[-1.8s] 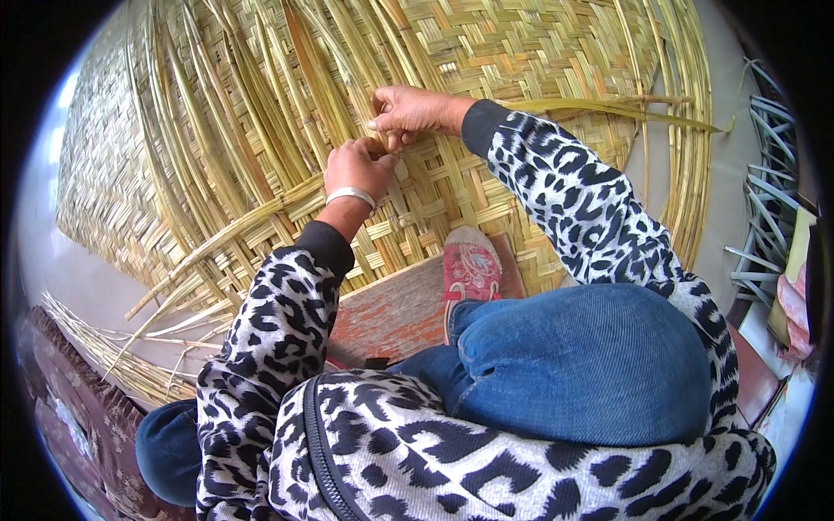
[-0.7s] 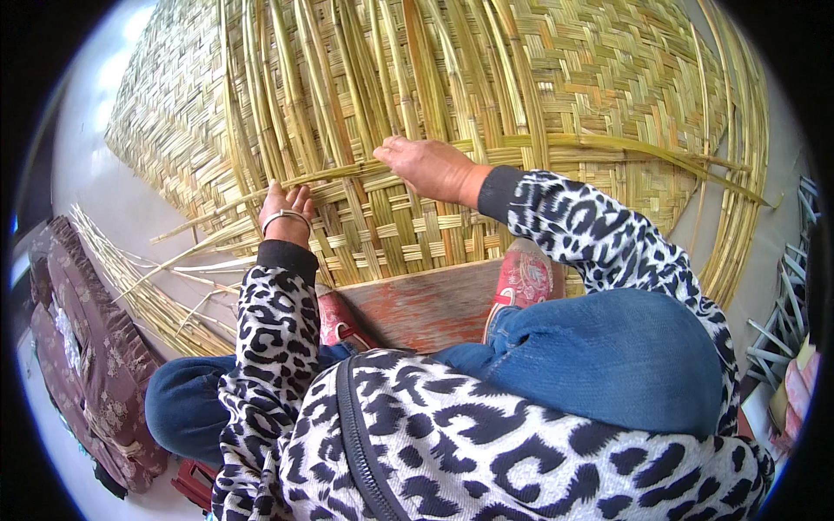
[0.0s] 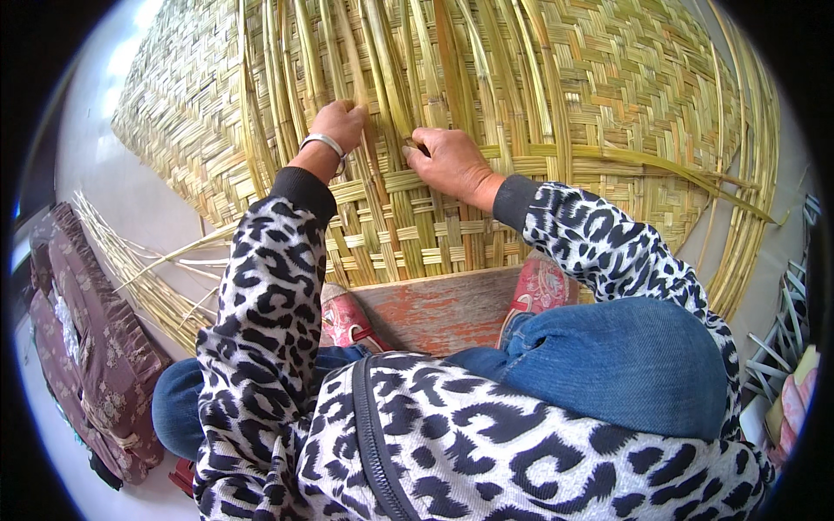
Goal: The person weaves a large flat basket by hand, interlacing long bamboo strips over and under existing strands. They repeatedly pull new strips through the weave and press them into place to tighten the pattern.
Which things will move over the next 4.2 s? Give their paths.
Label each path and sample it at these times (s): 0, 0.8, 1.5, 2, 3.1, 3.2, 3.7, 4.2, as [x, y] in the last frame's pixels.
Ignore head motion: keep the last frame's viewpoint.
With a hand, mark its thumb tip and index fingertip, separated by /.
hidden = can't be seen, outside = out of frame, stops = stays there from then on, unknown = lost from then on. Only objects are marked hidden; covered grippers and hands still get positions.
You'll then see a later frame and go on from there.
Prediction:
long green-yellow bamboo strip: [424, 154] [423, 151] [424, 152] [424, 149] [416, 159] [415, 158] [411, 155] [404, 159]
left hand: [367, 101]/[357, 111] [368, 130]/[352, 137] [363, 129]/[354, 113] [387, 109]/[381, 111] [345, 110]/[354, 102] [314, 107]/[325, 94] [243, 150]/[257, 161] [296, 171]/[291, 171]
right hand: [409, 149]/[417, 150] [411, 151]/[421, 155] [413, 154]/[427, 158] [414, 155]/[427, 157] [415, 164]/[400, 146] [414, 164]/[399, 146] [416, 158]/[409, 146] [432, 172]/[411, 153]

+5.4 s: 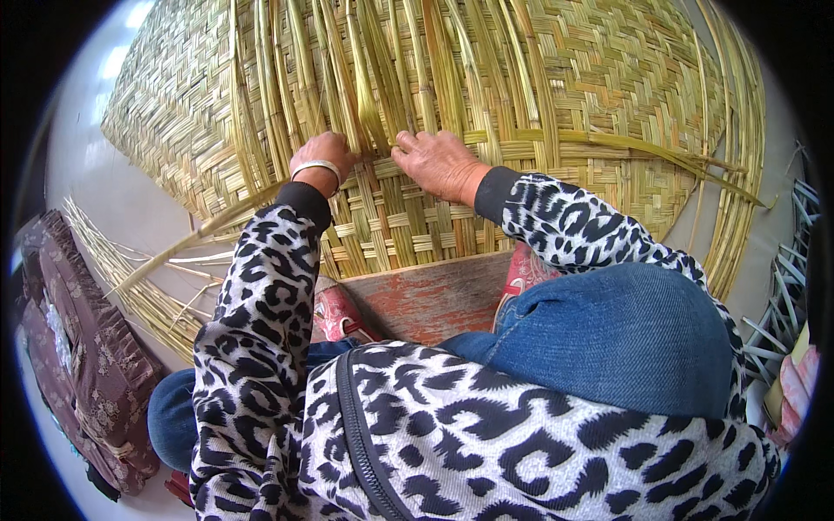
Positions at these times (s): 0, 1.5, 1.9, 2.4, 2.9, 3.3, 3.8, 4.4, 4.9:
long green-yellow bamboo strip: [410, 146] [468, 138] [474, 140] [474, 140] [503, 135] [481, 136] [503, 136] [515, 135] [515, 136]
left hand: [356, 155]/[340, 155] [431, 157]/[398, 152] [433, 154]/[416, 150] [439, 145]/[417, 147] [423, 143]/[407, 146] [319, 127]/[308, 124] [475, 168]/[490, 135] [466, 166]/[497, 138] [468, 166]/[501, 139]
right hand: [419, 165]/[405, 151] [463, 137]/[456, 119] [479, 148]/[461, 132] [464, 138]/[447, 128] [520, 160]/[520, 128] [519, 175]/[521, 143] [587, 150]/[595, 127] [586, 159]/[586, 147] [584, 157]/[593, 144]

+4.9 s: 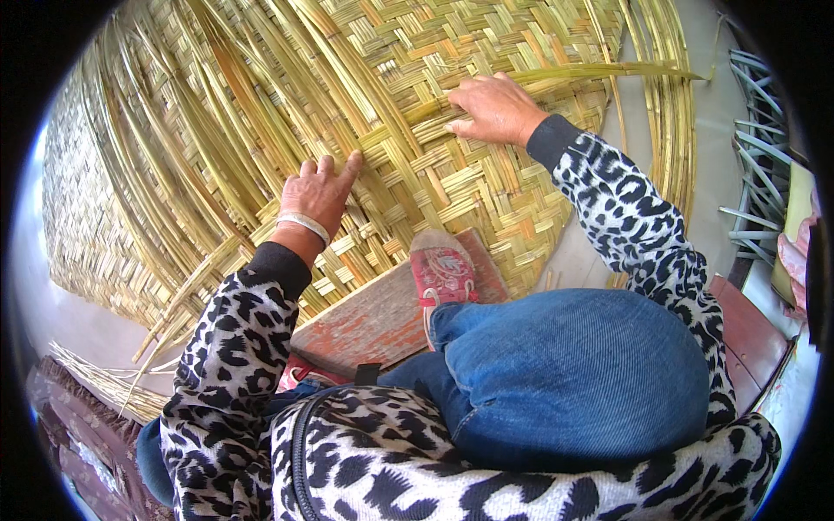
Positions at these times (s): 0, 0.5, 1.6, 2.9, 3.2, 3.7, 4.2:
long green-yellow bamboo strip: [370, 141] [371, 140] [312, 176] [263, 217] [254, 226] [253, 226] [295, 190]
left hand: [335, 195]/[355, 152] [332, 196]/[357, 151] [318, 254]/[276, 224] [253, 286]/[210, 282] [256, 287]/[208, 277] [260, 291]/[216, 280] [286, 279]/[249, 255]
right hand: [454, 126]/[462, 105] [434, 119]/[456, 113] [385, 167]/[379, 158] [281, 256]/[267, 253] [262, 262]/[253, 261] [258, 264]/[259, 264] [303, 260]/[281, 243]

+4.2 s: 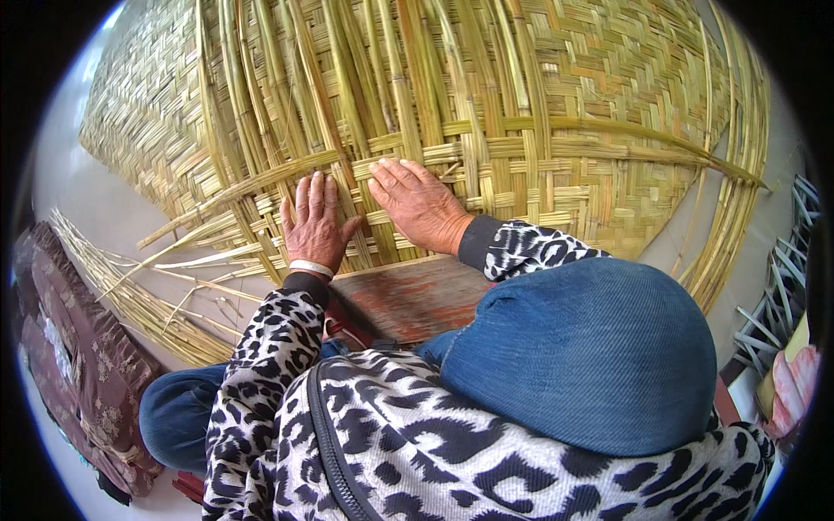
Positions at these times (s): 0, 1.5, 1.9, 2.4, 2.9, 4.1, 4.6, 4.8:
long green-yellow bamboo strip: [410, 135] [450, 127] [469, 122] [476, 130] [454, 134] [381, 149] [346, 154] [331, 155]
left hand: [355, 219]/[327, 180] [379, 154]/[374, 141] [426, 168]/[433, 113] [421, 178]/[441, 121] [361, 146]/[351, 129] [266, 193]/[255, 192] [237, 211]/[234, 210] [232, 195]/[228, 194]
right hand: [389, 207]/[372, 181] [481, 120]/[484, 110] [541, 111]/[551, 107] [515, 119]/[547, 98] [464, 164]/[458, 134] [461, 162]/[426, 154] [326, 162]/[325, 153] [312, 165]/[314, 162]

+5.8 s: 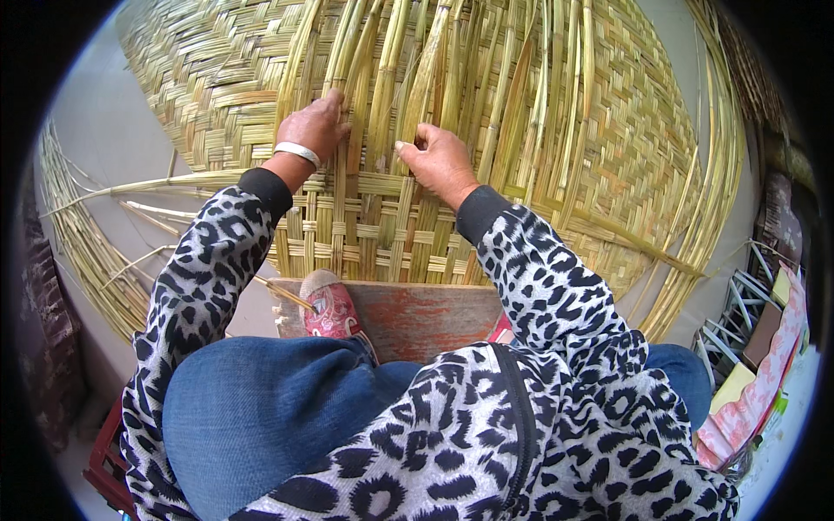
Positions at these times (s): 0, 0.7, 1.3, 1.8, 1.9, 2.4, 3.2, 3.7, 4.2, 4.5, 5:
long green-yellow bamboo strip: [434, 169] [431, 167] [424, 161] [409, 162] [401, 161] [388, 162] [393, 164] [391, 159] [384, 154] [383, 159] [367, 156]
left hand: [345, 123]/[335, 110] [382, 115]/[373, 109] [263, 94]/[269, 87] [257, 157]/[259, 148] [252, 158]/[256, 149] [280, 114]/[291, 102] [306, 106]/[307, 96] [329, 116]/[322, 111] [254, 92]/[259, 79] [240, 145]/[241, 137] [255, 154]/[250, 146]
right hand: [399, 147]/[410, 149] [397, 147]/[402, 140] [395, 160]/[391, 146] [388, 153]/[382, 123] [355, 160]/[350, 135] [329, 144]/[339, 143] [337, 140]/[350, 139] [337, 143]/[347, 135] [337, 153]/[334, 137] [345, 157]/[337, 141] [358, 176]/[342, 155]

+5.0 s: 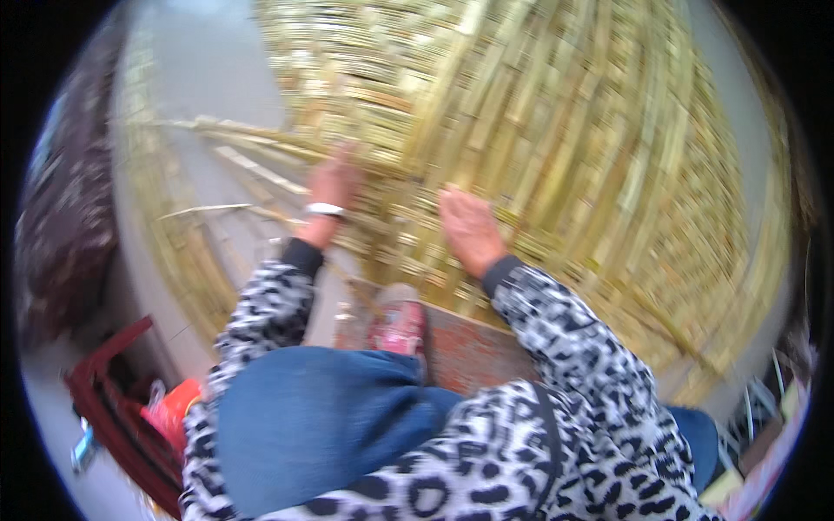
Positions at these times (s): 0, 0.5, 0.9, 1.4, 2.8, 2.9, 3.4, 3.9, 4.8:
long green-yellow bamboo strip: [456, 195] [529, 246] stops
long thin tapering bamboo strip: [727, 309] [727, 323] [726, 331] [695, 351] [773, 373] [756, 356] [716, 318] [716, 308] [704, 305]
left hand: [363, 164]/[359, 153] [401, 199]/[417, 179] [376, 215]/[393, 185] [425, 105]/[452, 81] [692, 301]/[703, 289] [684, 301]/[689, 295] [692, 280]/[681, 273] [689, 283]/[686, 276] [727, 307]/[727, 302]
right hand: [455, 218]/[446, 194] [603, 209]/[599, 202] [685, 336]/[684, 334] [682, 344]/[675, 343] [704, 327]/[707, 317] [700, 327]/[702, 313] [701, 300]/[700, 302] [704, 303]/[701, 309] unknown

